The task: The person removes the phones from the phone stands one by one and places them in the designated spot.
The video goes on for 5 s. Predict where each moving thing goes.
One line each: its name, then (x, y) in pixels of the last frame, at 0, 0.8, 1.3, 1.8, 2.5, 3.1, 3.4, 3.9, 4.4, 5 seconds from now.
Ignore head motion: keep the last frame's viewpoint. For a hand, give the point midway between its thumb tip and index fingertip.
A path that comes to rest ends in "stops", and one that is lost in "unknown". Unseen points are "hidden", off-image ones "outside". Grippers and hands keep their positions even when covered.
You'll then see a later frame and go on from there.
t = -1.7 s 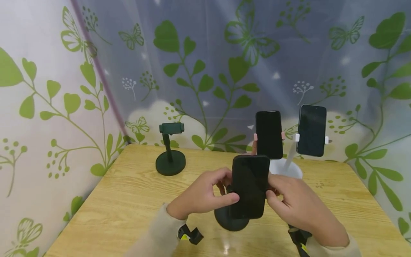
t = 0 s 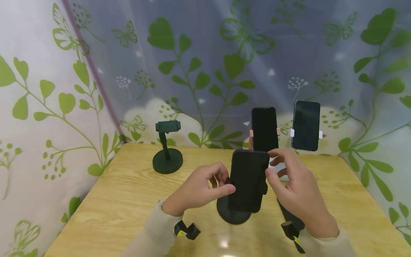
left hand: (228, 183) (231, 183) (232, 185) (233, 186) (235, 185) (236, 188) (236, 188) (241, 185) (236, 186) (235, 189)
right hand: (265, 160) (241, 153) (228, 161) (234, 161) (235, 160) (236, 162) (237, 162) (238, 163) (236, 165) (235, 168)

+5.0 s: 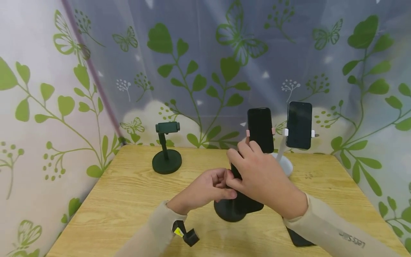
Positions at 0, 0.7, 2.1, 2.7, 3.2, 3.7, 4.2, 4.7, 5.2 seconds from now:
black smartphone: (245, 183) (246, 188) (251, 200) (291, 212) (322, 208) (329, 211) (328, 213) (323, 213) (320, 213)
left hand: (233, 186) (233, 188) (239, 179) stops
right hand: (233, 166) (234, 166) (236, 173) (281, 185) (310, 187) (311, 189) (305, 187) (298, 191) (296, 193)

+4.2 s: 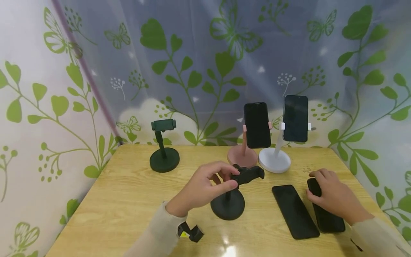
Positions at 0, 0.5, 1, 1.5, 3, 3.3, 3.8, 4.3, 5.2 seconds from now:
black smartphone: (325, 206) (320, 205) (317, 205) (317, 197) stops
black phone stand: (233, 193) (233, 193) (233, 193) (232, 192) (237, 191) (238, 190) (224, 174) (214, 150) (211, 149)
left hand: (236, 176) (235, 177) (236, 176) (236, 177) (234, 186) (237, 182) (223, 150) (213, 138) (202, 133)
right hand: (303, 181) (296, 186) (294, 187) (298, 165) (275, 157) (278, 157) (282, 156) (285, 156) (285, 152)

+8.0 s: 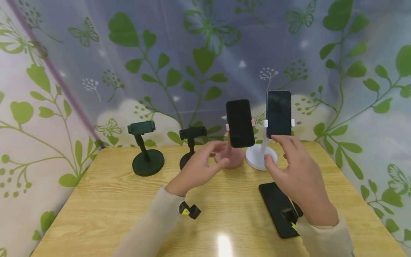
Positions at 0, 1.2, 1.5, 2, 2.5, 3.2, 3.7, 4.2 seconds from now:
black smartphone: (240, 124) (241, 123) (240, 123) (239, 126) (244, 139) (246, 160) (234, 176) (214, 185)
pink phone stand: (229, 146) (232, 147) (232, 146) (231, 149) (234, 157) (232, 169) (227, 186) (210, 206)
left hand: (227, 150) (228, 133) (228, 131) (231, 135) (233, 140) (236, 154) (226, 172) (206, 181)
right hand: (265, 145) (266, 148) (263, 149) (261, 151) (258, 153) (258, 156) (261, 161) (249, 168)

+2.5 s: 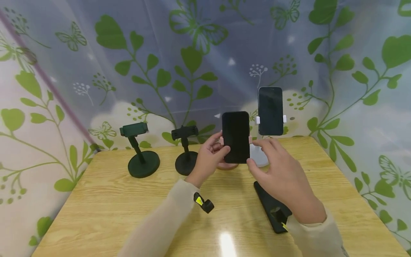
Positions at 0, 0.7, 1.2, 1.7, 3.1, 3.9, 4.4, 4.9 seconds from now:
black smartphone: (236, 137) (237, 157) (224, 174) (204, 184) (199, 188) stops
pink phone stand: (227, 155) (225, 167) (220, 185) (203, 204) (193, 207) stops
left hand: (225, 138) (228, 152) (217, 170) (197, 179) (187, 191) (191, 191) stops
right hand: (248, 150) (248, 153) (250, 158) (239, 165) (212, 183) (217, 183) (217, 161) (187, 158)

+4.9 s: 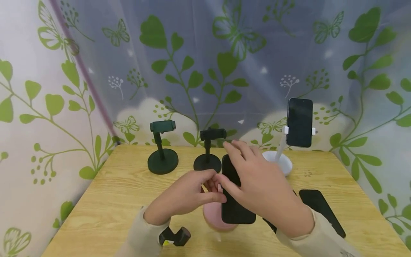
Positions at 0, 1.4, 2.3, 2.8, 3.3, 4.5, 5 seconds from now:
black smartphone: (238, 188) (239, 190) (240, 192) (241, 193) (242, 196) (243, 201) (245, 200)
left hand: (222, 192) (225, 191) (223, 191) (224, 192) (226, 193) (228, 191) (234, 187)
right hand: (221, 159) (224, 165) (224, 166) (224, 167) (225, 170) (227, 169) (232, 167)

